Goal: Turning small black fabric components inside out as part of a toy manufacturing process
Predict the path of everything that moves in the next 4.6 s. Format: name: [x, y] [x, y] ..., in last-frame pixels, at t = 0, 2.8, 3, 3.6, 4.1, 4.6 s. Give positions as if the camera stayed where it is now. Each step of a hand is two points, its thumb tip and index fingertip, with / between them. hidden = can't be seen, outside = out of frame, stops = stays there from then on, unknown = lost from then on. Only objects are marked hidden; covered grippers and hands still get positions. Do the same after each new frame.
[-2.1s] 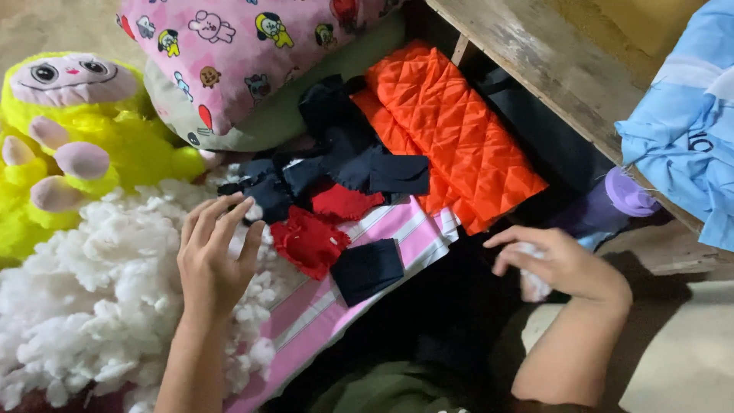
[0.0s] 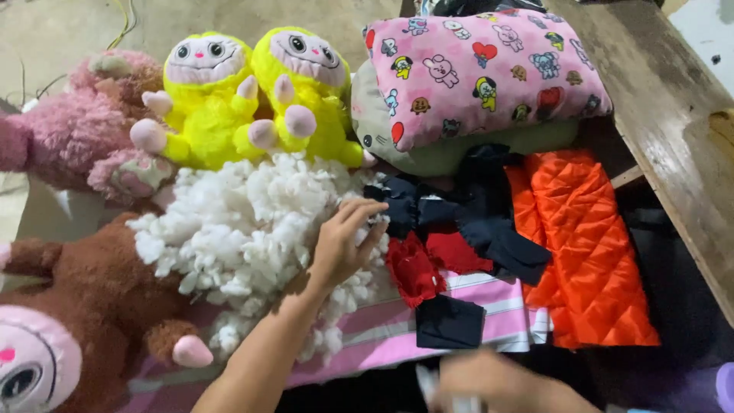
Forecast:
right hand: [439, 374]/[426, 376] [410, 302]/[402, 295] [423, 290]/[414, 283] [406, 273]/[394, 240] [423, 241]/[413, 213] [375, 214]/[367, 199]

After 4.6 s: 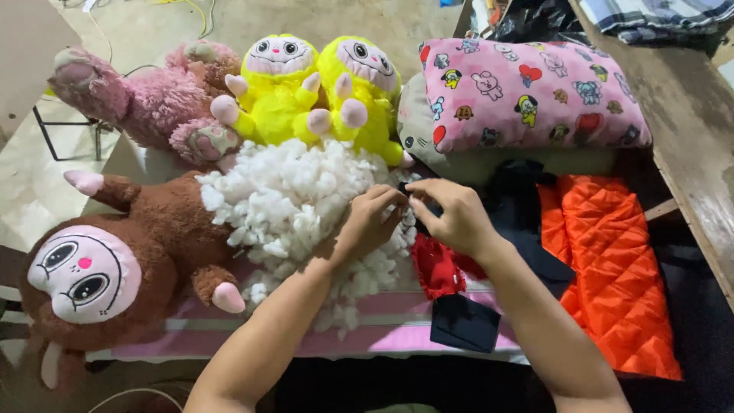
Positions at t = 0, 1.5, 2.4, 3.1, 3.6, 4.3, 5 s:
brown plush doll: [135, 255] [135, 255] [134, 256] [156, 263] [168, 298] [122, 284] [116, 275]
left hand: [404, 208]/[406, 206] [428, 244]/[428, 246] [59, 328]/outside [129, 328]/[14, 265] [124, 372]/[86, 339] [48, 367]/outside [371, 286]/[362, 293]
right hand: [411, 201]/[406, 186] [437, 191]/[419, 184] [344, 218]/[337, 196] [265, 237]/[254, 204] [261, 233]/[259, 202] [257, 229]/[252, 193] [445, 189]/[443, 188]

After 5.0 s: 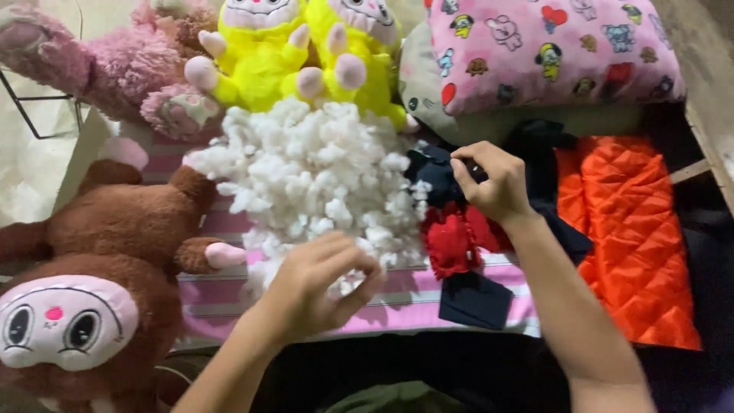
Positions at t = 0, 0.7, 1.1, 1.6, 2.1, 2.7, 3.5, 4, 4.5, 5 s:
small black fabric piece: [436, 178] [440, 177] [442, 176] [448, 165] [424, 176] [428, 185] [432, 196] [428, 197] [418, 192] [414, 193]
left hand: [380, 273]/[370, 280] [418, 199]/[416, 194] [428, 189]/[428, 185] [420, 184]/[424, 161] [414, 193]/[423, 159] [422, 198]/[427, 167] [418, 183]/[427, 179] [416, 185]/[425, 184] [409, 175]/[411, 181] [402, 171]/[399, 185]
right hand: [456, 160]/[454, 159] [441, 190]/[458, 182] [430, 191]/[436, 155] [440, 180]/[467, 162] [441, 191]/[442, 171] [421, 195]/[432, 187] [422, 201]/[432, 194] [425, 203]/[430, 202] [425, 200]/[420, 196] [420, 190]/[419, 189]

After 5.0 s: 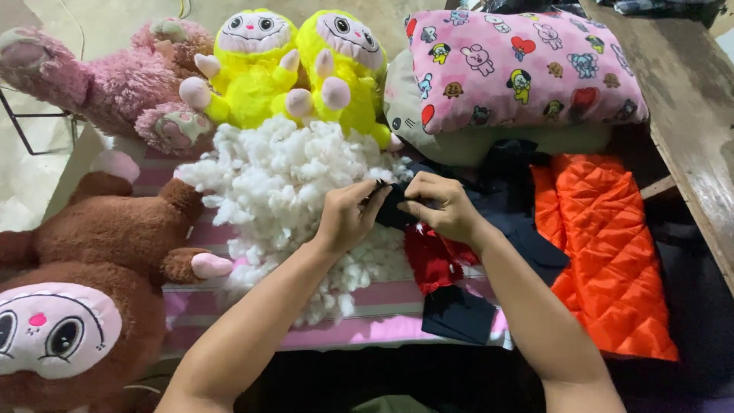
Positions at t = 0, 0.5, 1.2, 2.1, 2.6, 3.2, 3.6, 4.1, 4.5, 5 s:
small black fabric piece: [396, 208] [404, 191] [405, 191] [387, 196] [381, 199] [433, 185] [470, 163] stops
left hand: [383, 186]/[381, 199] [402, 204]/[395, 191] [402, 205]/[401, 197] [386, 183]/[382, 198] [391, 184]/[382, 190] [407, 215]/[407, 189] [407, 215]/[410, 207] [405, 215]/[408, 210] [403, 216]/[409, 210] [428, 223]/[442, 207]
right hand: [402, 204]/[401, 203] [414, 197]/[418, 185] [411, 201]/[410, 179] [395, 208]/[388, 203] [392, 210]/[389, 211] [454, 193]/[450, 188] [490, 163]/[485, 154] [484, 160]/[491, 156] [457, 214]/[472, 193] [465, 211]/[492, 182]

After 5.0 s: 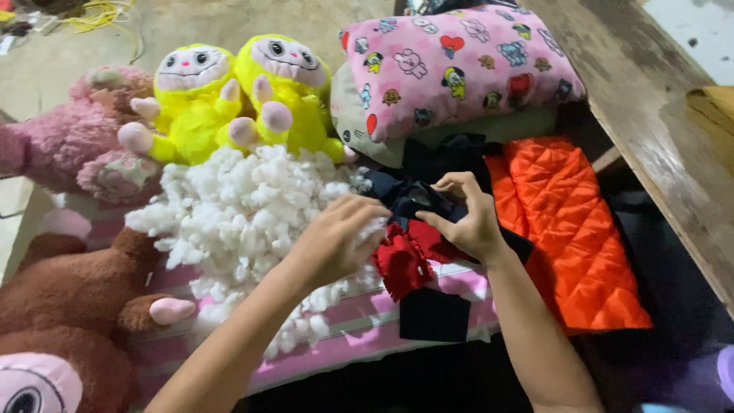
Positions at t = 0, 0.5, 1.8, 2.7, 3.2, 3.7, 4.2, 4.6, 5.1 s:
small black fabric piece: [424, 204] [421, 211] [411, 219] [400, 222] [403, 217] [428, 188] [477, 160] [471, 161] hidden
small black fabric piece: [384, 186] [384, 186] [384, 186] [384, 186] [384, 186] [392, 185] [399, 184] [394, 182] [389, 166]
left hand: [381, 233]/[391, 217] [400, 227]/[410, 212] [401, 226]/[404, 213] [395, 219]/[401, 201] [391, 223]/[399, 198] [402, 220]/[392, 180] [398, 203]/[389, 180] [386, 202]/[383, 182] [391, 177]/[383, 159]
right hand: [420, 215]/[440, 182] [418, 223]/[422, 186] [419, 215]/[411, 209] [416, 223]/[400, 205] [413, 227]/[404, 191] [447, 193]/[442, 179] [503, 170]/[516, 152] [492, 172]/[505, 157] [423, 209]/[424, 188]

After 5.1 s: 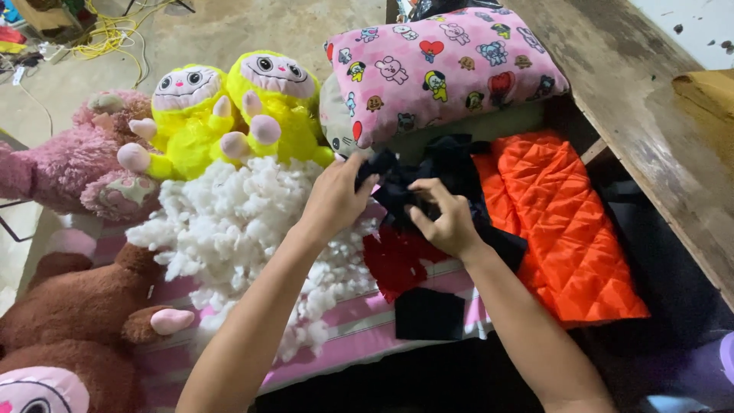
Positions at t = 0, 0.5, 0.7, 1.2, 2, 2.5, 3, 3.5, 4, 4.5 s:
small black fabric piece: [376, 169] [347, 175] [345, 180] [277, 181] [249, 226] [258, 228] [255, 229] [266, 227] [286, 226] [330, 229]
left hand: [376, 179]/[368, 163] [352, 192]/[348, 163] [351, 193]/[348, 162] [291, 190]/[286, 165] [267, 234]/[265, 202] [273, 235]/[274, 205] [273, 236]/[272, 206] [281, 237]/[281, 207] [299, 237]/[298, 205] [327, 244]/[325, 217]
right hand: [410, 209]/[409, 189] [385, 203]/[388, 189] [380, 193]/[380, 188] [376, 190]/[384, 181] [363, 189]/[371, 181] [365, 181]/[373, 181] [363, 184]/[370, 176] [380, 188]/[384, 184] [383, 193]/[391, 185] [352, 252]/[338, 202]

